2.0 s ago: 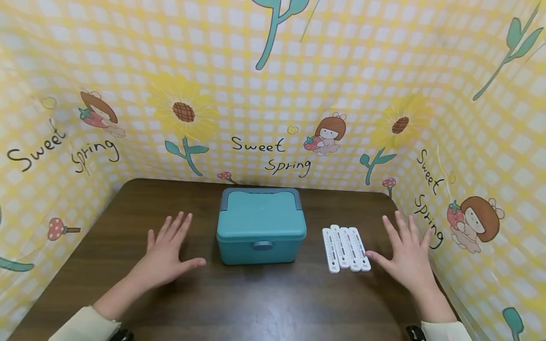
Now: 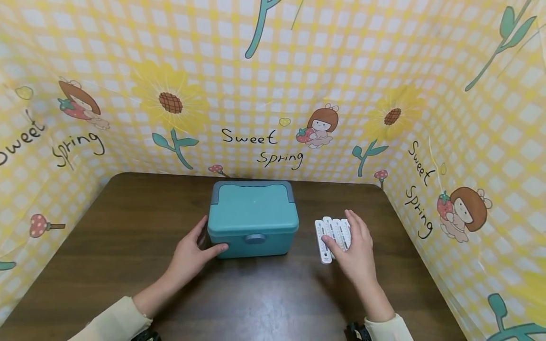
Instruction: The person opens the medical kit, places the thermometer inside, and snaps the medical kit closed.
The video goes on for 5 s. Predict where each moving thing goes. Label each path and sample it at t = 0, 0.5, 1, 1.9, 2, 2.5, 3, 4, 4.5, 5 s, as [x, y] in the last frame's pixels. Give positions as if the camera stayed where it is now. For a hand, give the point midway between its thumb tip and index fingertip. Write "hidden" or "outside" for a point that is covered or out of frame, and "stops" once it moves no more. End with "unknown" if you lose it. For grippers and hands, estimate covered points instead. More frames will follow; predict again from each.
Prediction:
left hand: [208, 228] [212, 226] [215, 225] [220, 220] unknown
right hand: [325, 223] [314, 223] [303, 223] [282, 225] [279, 226] [264, 229] [254, 230] stops

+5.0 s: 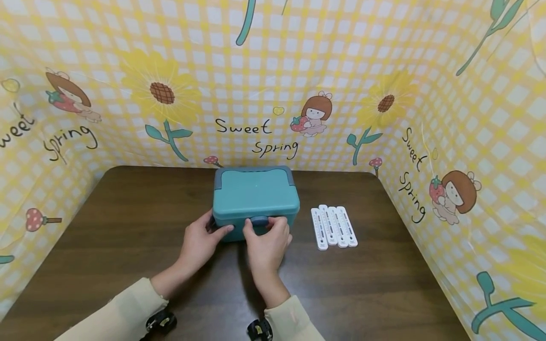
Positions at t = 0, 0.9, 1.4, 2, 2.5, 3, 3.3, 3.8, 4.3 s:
right hand: [248, 219] [250, 220] [252, 220] [253, 226] [253, 227] [254, 227] [263, 230] [286, 224] [293, 210]

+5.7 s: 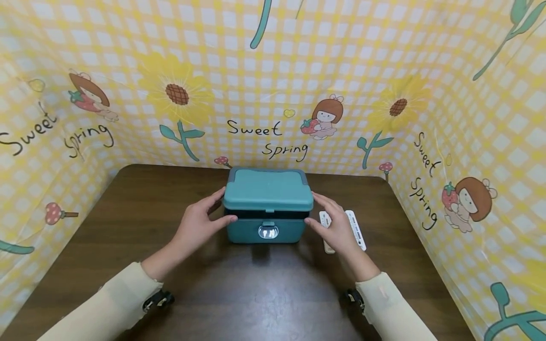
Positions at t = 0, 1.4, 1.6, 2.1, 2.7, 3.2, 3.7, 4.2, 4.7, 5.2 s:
left hand: [224, 202] [223, 169] [224, 170] [224, 176] [223, 178] [222, 186] stops
right hand: [298, 206] [298, 175] [297, 173] [295, 177] [295, 180] [296, 187] [295, 186] stops

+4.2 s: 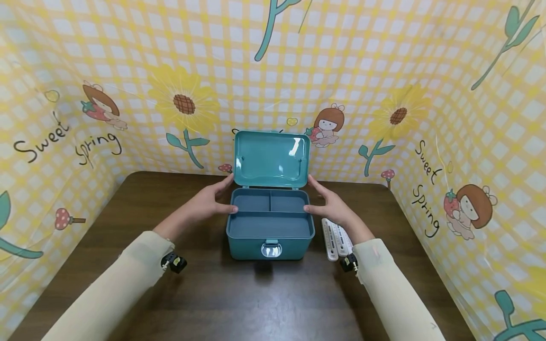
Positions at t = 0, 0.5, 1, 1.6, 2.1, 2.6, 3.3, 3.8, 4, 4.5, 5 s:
left hand: [229, 189] [228, 191] [227, 193] [227, 196] [227, 196] [225, 199] [224, 218] [229, 227] stops
right hand: [295, 190] [295, 191] [294, 193] [295, 195] [295, 196] [298, 198] [310, 205] [324, 213] [330, 219] [346, 234] [352, 240]

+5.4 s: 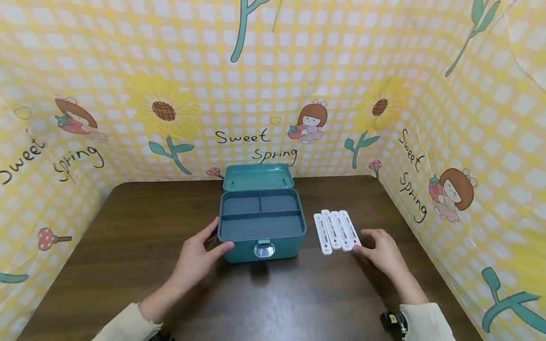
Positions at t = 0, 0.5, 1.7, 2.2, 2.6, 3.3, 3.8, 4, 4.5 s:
thermometer in white case: [351, 230] [351, 229] [355, 225] [353, 217] [339, 208] [311, 201] [289, 210] [285, 214] [277, 215]
right hand: [348, 238] [347, 239] [355, 239] [358, 230] [348, 219] [325, 204] [304, 206] [300, 209] [292, 211]

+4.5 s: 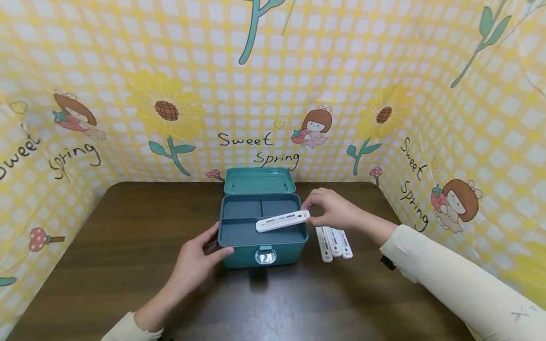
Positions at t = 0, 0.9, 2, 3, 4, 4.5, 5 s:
thermometer in white case: [282, 221] [264, 225] [249, 225] stops
right hand: [295, 216] [278, 223] [265, 224] [266, 228] [285, 215] [307, 211] [323, 215]

